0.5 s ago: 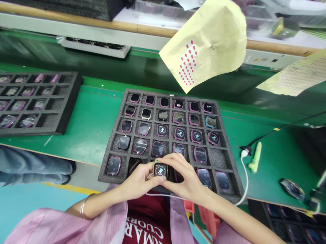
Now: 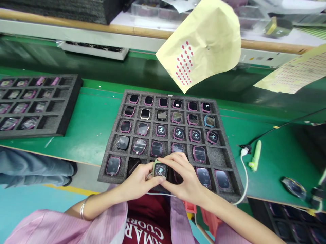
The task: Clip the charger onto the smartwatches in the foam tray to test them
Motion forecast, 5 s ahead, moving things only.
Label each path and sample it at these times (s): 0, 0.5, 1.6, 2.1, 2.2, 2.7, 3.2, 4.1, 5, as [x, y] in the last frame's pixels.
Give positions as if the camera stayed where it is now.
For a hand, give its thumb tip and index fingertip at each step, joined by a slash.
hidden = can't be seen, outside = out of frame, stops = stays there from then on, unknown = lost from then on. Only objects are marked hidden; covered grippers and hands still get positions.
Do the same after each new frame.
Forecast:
black charger clip with white cable: [157, 176] [157, 176] [156, 176] [156, 175] [155, 174] [155, 178] [156, 176] [164, 173] [156, 172]
green smartwatch: [160, 171] [160, 170] [159, 170] [159, 169] [159, 169] [159, 173] [160, 171] hidden [218, 159]
purple smartwatch: [199, 154] [199, 154] [199, 154] [199, 154] [199, 154] [199, 154] [199, 154] [206, 158] [161, 168]
left hand: [166, 178]/[165, 175] [166, 178]/[165, 175] [165, 177]/[166, 176] [165, 173]/[166, 172] [164, 172]/[165, 174] [164, 178]/[165, 179] [164, 175]/[163, 175] [173, 186]/[175, 177] [168, 177]/[169, 173]
right hand: [161, 175]/[158, 161] [161, 177]/[158, 162] [159, 177]/[157, 160] [158, 175]/[156, 157] [159, 178]/[156, 157] [161, 187]/[154, 163] [159, 177]/[156, 159] [205, 164]/[200, 150] [165, 178]/[159, 161]

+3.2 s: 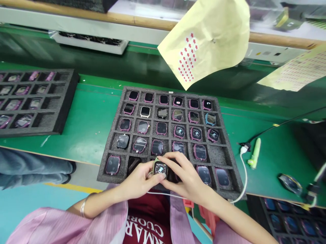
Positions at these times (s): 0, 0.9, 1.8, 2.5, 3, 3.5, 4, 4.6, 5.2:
black charger clip with white cable: [157, 175] [165, 172] [157, 171] [158, 176] [158, 177] [158, 179] [160, 179] [162, 173] [161, 176]
green smartwatch: [160, 169] hidden [218, 156] stops
purple smartwatch: [200, 152] [205, 155] [163, 167] [162, 171] [161, 171] [162, 174] [163, 173] hidden hidden
purple smartwatch: [179, 148] [179, 148] [179, 148] [179, 148] [179, 148] [179, 148] [179, 148] [178, 152] [174, 162]
left hand: [165, 174]/[164, 174] [175, 186]/[176, 176] [169, 177]/[170, 172] [168, 177]/[165, 176] [168, 177]/[167, 175] [168, 180]/[166, 178] [168, 181]/[168, 177] [169, 187]/[169, 179] [170, 191]/[165, 177]
right hand: [160, 176]/[157, 158] [206, 162]/[201, 148] [166, 177]/[160, 160] [162, 181]/[156, 161] [161, 180]/[157, 160] [160, 186]/[158, 163] [161, 184]/[159, 163] [186, 161]/[184, 149] [173, 175]/[178, 156]

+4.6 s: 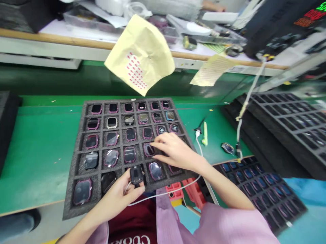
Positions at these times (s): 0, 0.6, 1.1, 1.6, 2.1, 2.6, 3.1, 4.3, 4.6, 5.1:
black charger clip with white cable: [137, 175] [134, 178] [131, 181] [131, 178] [131, 175] [129, 178] [130, 179] [114, 169] [118, 170] [112, 175]
purple smartwatch: [149, 150] [145, 160] [129, 177] [135, 172] [136, 169] [133, 172] [132, 173] [144, 147] [143, 147] [141, 147]
purple smartwatch: [130, 155] [130, 155] [130, 155] [130, 155] [130, 155] [130, 155] [130, 155] [130, 155] [129, 150] [116, 169]
left hand: [143, 185]/[144, 178] [143, 188]/[140, 178] [143, 184]/[139, 176] [138, 175]/[142, 173] [139, 175]/[141, 171] [138, 174]/[139, 173] [137, 175]/[138, 174] [121, 178]/[124, 170] [125, 184]/[128, 172] [120, 173]/[125, 164]
right hand: [155, 155]/[152, 146] [143, 173]/[145, 154] [133, 186]/[132, 172] [132, 185]/[130, 166] [134, 179]/[131, 163] [134, 180]/[129, 164] [132, 183]/[128, 165] [141, 154]/[138, 144] [129, 156]/[126, 147] [116, 178]/[106, 165]

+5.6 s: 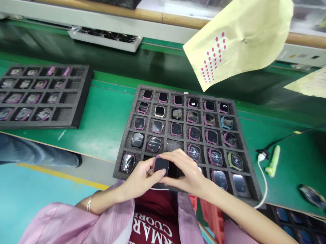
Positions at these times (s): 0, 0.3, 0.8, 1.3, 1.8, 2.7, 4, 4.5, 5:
black charger clip with white cable: [157, 169] [158, 170] [158, 171] [158, 171] [159, 180] [144, 159] [141, 166] stops
purple smartwatch: [161, 165] [162, 166] [161, 167] [162, 167] [160, 173] [178, 148] [172, 146] stops
purple smartwatch: [154, 144] [154, 144] [154, 144] [154, 144] [154, 144] [154, 144] [145, 162] stops
left hand: [166, 169]/[168, 166] [167, 171]/[167, 168] [166, 171]/[167, 168] [167, 171]/[168, 167] [161, 179]/[162, 179] [155, 172]/[154, 163] [149, 165]/[152, 163] stops
right hand: [159, 178]/[159, 157] [162, 174]/[159, 156] [160, 177]/[159, 158] [160, 176]/[159, 158] [165, 179]/[159, 167] [176, 153]/[176, 139] [145, 168]/[141, 154] stops

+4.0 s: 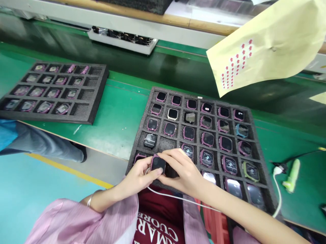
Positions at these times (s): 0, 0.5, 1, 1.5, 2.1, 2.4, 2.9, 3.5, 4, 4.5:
black charger clip with white cable: [155, 168] [155, 168] [155, 169] [155, 169] [147, 163] [143, 159] [145, 162] [148, 160] [148, 156] [147, 160]
purple smartwatch: [158, 164] [158, 164] [158, 164] [158, 164] [168, 146] [166, 146] [163, 145] stops
black smartwatch: [150, 140] [150, 140] [150, 140] [150, 140] [150, 140] [148, 139] [148, 160] [152, 158] [158, 152] [152, 158]
left hand: [164, 168]/[165, 166] [164, 167]/[162, 166] [163, 168]/[163, 165] [163, 168]/[163, 165] [154, 173]/[155, 165] [150, 167]/[150, 161] [155, 167]/[155, 157] [157, 168]/[155, 161] [160, 171]/[156, 157] [153, 162]/[155, 167]
right hand: [159, 171]/[156, 156] [158, 170]/[157, 155] [158, 172]/[157, 155] [158, 173]/[158, 155] [164, 150]/[166, 138] [149, 147]/[154, 137] [153, 167]/[148, 154] [155, 164]/[150, 152] [153, 162]/[156, 147] [157, 165]/[147, 152]

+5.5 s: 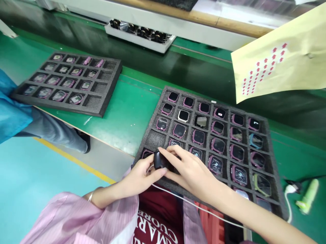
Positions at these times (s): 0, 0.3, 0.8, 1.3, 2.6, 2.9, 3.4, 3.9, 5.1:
black charger clip with white cable: [156, 163] [155, 165] [155, 169] [167, 174] [160, 166] [140, 160] [150, 163] [155, 164] [156, 164]
black smartwatch: [160, 160] [157, 161] [157, 165] [169, 169] [166, 134] stops
purple smartwatch: [147, 154] [147, 154] [147, 154] [147, 154] [147, 154] [155, 147] [154, 164] [158, 161] [160, 160]
gray foam tray of smartwatches: [208, 148] [208, 148] [207, 148] [214, 139] stops
left hand: [166, 168]/[168, 159] [163, 168]/[164, 162] [163, 170]/[164, 171] [176, 176]/[175, 177] [167, 180]/[165, 173] [147, 170]/[149, 164] [160, 174]/[161, 164] [164, 163]/[165, 160] [164, 163]/[163, 162]
right hand: [162, 168]/[158, 151] [158, 169]/[156, 153] [166, 184]/[168, 166] [189, 174]/[176, 152] [164, 139]/[165, 126] [157, 155]/[158, 145] [159, 171]/[153, 155] [160, 168]/[157, 152] [159, 170]/[157, 149]

